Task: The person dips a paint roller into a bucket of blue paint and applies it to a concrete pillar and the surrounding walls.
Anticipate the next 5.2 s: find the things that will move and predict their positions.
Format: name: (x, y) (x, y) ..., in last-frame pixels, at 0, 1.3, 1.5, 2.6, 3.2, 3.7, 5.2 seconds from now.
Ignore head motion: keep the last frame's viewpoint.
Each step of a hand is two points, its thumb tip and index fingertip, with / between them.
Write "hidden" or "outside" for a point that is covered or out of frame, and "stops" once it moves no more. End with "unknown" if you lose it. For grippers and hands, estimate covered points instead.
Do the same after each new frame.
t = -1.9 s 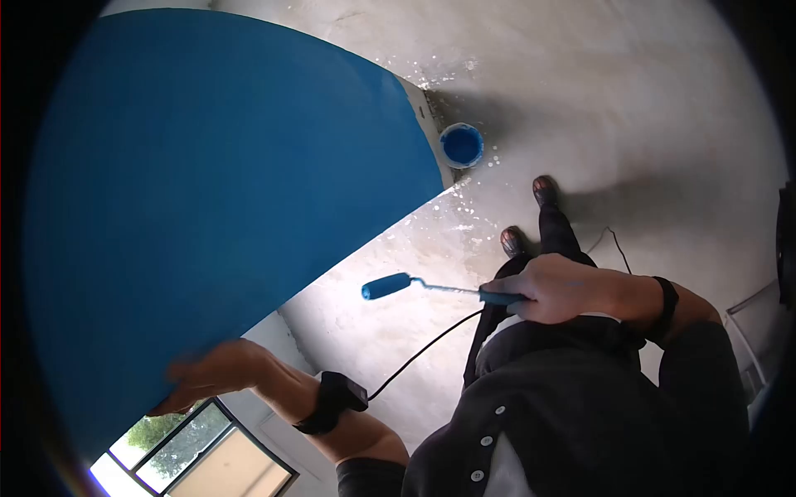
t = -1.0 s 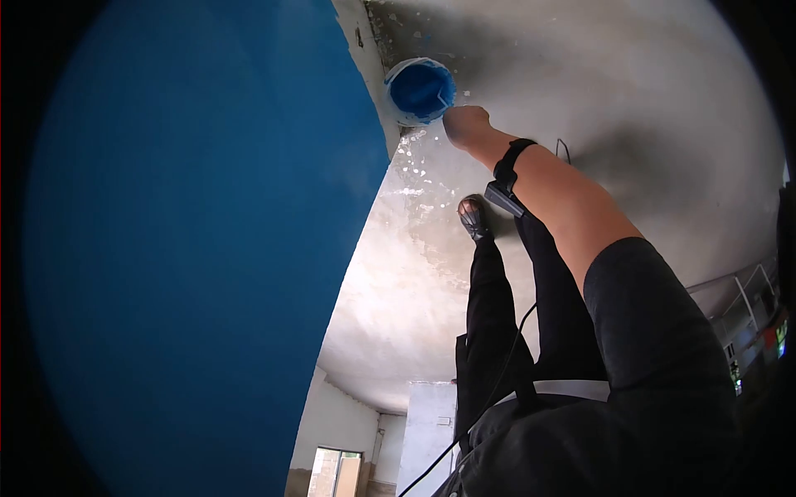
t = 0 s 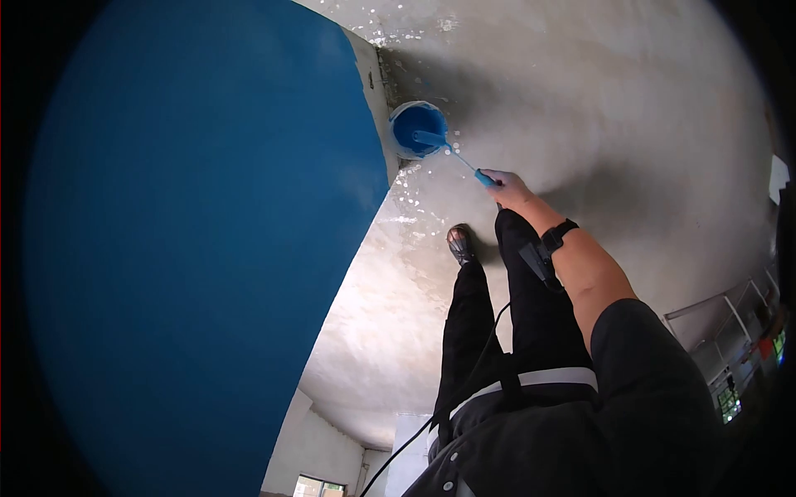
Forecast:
small blue paint roller: (453, 152) hidden hidden hidden hidden hidden outside

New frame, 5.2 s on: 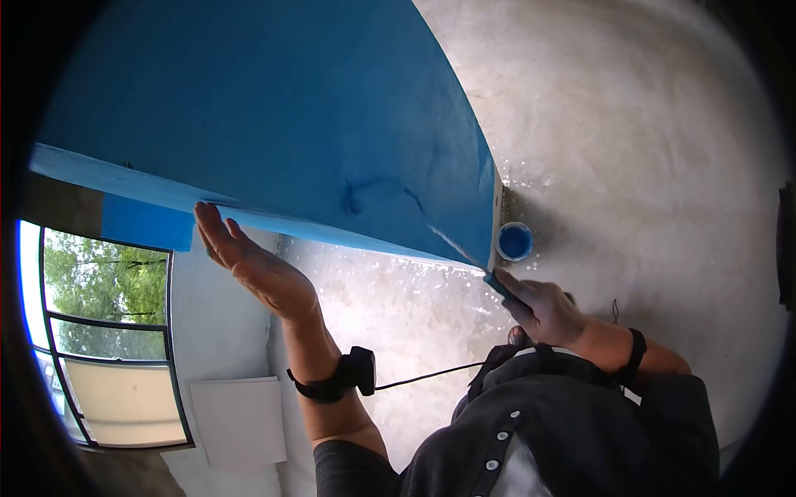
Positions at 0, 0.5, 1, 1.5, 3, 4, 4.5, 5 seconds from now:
small blue paint roller: (425, 221) (435, 232) (450, 261) (466, 284) (498, 237) (499, 193) (442, 133) (450, 165)
left hand: (229, 278)/(201, 209) (318, 324)/(311, 299) (312, 361)/(303, 346) (314, 279)/(275, 253) (278, 213)/(254, 205) (310, 195)/(246, 211) (312, 200)/(250, 211) (316, 200)/(256, 210)
right hand: (506, 302)/(500, 266) (507, 293)/(499, 264) (536, 335)/(531, 305) (522, 330)/(512, 306) (544, 258)/(532, 267) (529, 226)/(521, 234) (504, 222)/(492, 173) (511, 237)/(504, 194)

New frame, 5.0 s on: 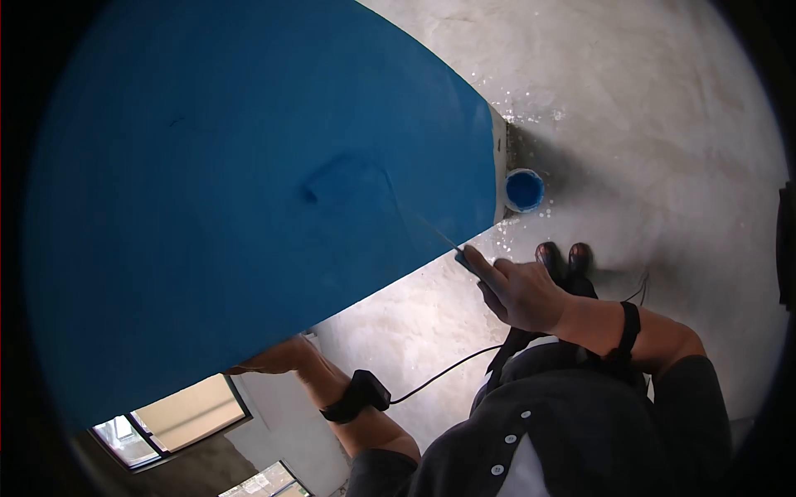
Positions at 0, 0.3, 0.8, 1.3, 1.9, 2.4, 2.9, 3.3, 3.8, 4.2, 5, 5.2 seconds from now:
small blue paint roller: (397, 205) (404, 209) (407, 170) (413, 272) (359, 252) (212, 254) (167, 285) (325, 291) (246, 293) (56, 358) (120, 279) (322, 259)
left hand: (257, 294)/(209, 338) (258, 294)/(212, 339) (264, 297)/(208, 343) (258, 296)/(208, 341) (257, 299)/(209, 339) (240, 335)/(213, 345) (243, 353)/(214, 342) (243, 350)/(214, 344) (250, 346)/(220, 339) (247, 347)/(217, 342) (244, 348)/(216, 343) (242, 341)/(214, 346)
right hand: (483, 289)/(470, 246) (485, 296)/(472, 256) (478, 262)/(470, 219) (503, 327)/(478, 305) (482, 293)/(443, 285) (390, 317)/(301, 319) (339, 344)/(234, 367) (468, 339)/(405, 356) (409, 376)/(331, 396) (177, 449)/(108, 451) (283, 350)/(179, 367) (487, 318)/(421, 319)

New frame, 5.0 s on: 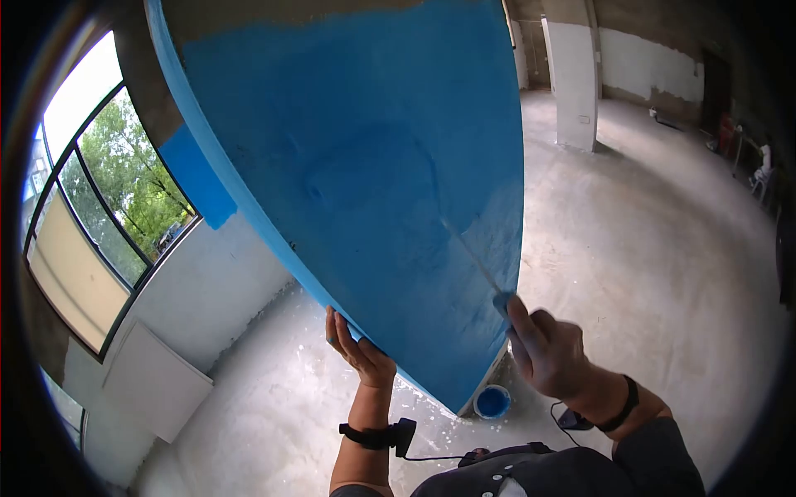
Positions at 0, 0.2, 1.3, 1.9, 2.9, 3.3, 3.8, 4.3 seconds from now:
small blue paint roller: (443, 220) (471, 329) (490, 153) (513, 225) (523, 416) (505, 401) (496, 401) (503, 408)
left hand: (360, 336)/(338, 312) (369, 331)/(342, 312) (352, 338)/(326, 311) (350, 338)/(323, 312) (345, 321)/(326, 297) (385, 340)/(374, 328) (373, 359)/(368, 355) (377, 415)/(376, 415)
right hand: (509, 336)/(514, 295) (534, 399)/(529, 372) (542, 270)/(551, 225) (545, 310)/(548, 282) (530, 433)/(525, 432) (506, 408)/(506, 409) (495, 406)/(495, 408) (504, 418)/(503, 419)

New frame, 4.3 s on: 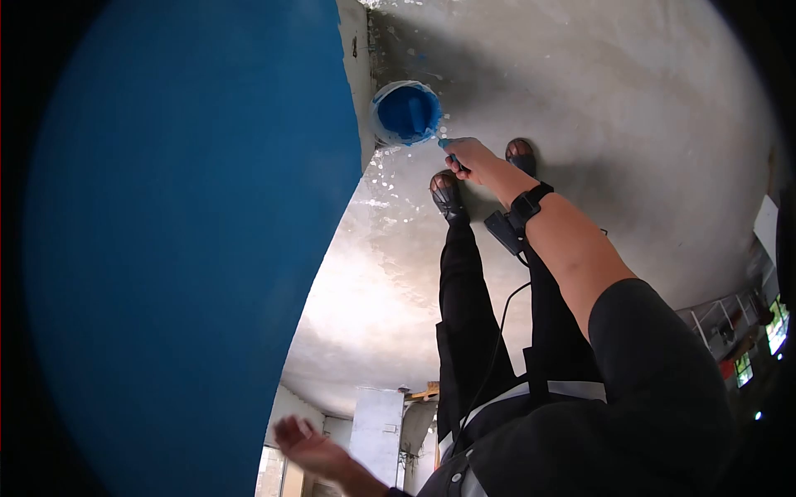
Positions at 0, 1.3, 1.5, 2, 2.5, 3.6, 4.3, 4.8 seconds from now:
small blue paint roller: (432, 132) (449, 171) (466, 201) (494, 387) outside hidden hidden hidden
bucket of blue paint: (407, 113) (430, 160) (434, 194) (439, 353) outside outside outside outside
left hand: (277, 441)/(275, 423) (419, 179)/(425, 177) (423, 229)/(431, 227) (430, 426)/(443, 414) outside outside outside outside
right hand: (446, 149)/(445, 152) (479, 215)/(476, 196) (505, 249)/(505, 226) (569, 412)/(565, 377) outside unknown

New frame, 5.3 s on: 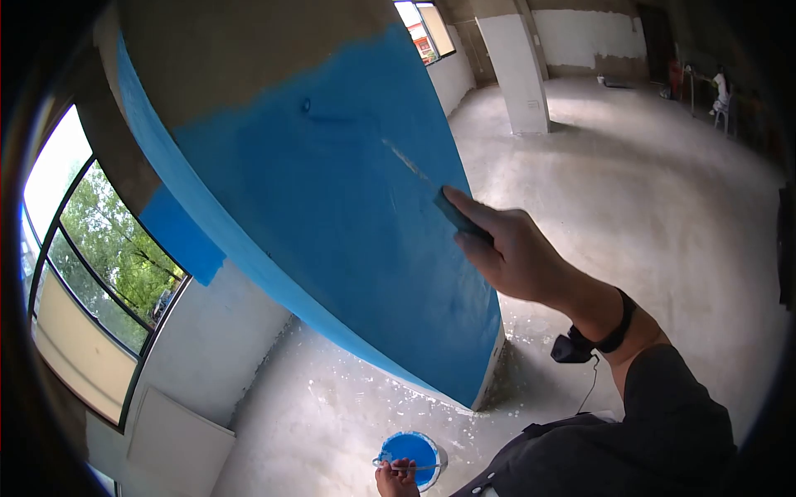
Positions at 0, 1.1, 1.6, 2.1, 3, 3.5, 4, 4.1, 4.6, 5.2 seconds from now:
small blue paint roller: (387, 143) (450, 300) (430, 266) (436, 125) (439, 148) (434, 106) (428, 93) (430, 63) (448, 274) (450, 217)
bucket of blue paint: (410, 461) (419, 471) (418, 477) (421, 470) (442, 456) (441, 460) (451, 455) (452, 457) (453, 459) (452, 467)
left hand: (384, 464)/(394, 464) (389, 478)/(398, 477) (389, 480)/(397, 480) (392, 479)/(400, 477) (412, 464)/(422, 460) (418, 466)/(426, 463) (423, 464)/(432, 462) (422, 463)/(431, 460) (427, 470)/(436, 468) (429, 472)/(439, 469)
right hand: (464, 238)/(452, 192) (505, 377)/(502, 339) (483, 343)/(478, 305) (463, 194)/(466, 168) (486, 220)/(479, 186) (487, 170)/(474, 142) (481, 155)/(471, 126) (474, 115)/(464, 89) (499, 335)/(492, 303) (487, 288)/(484, 255)

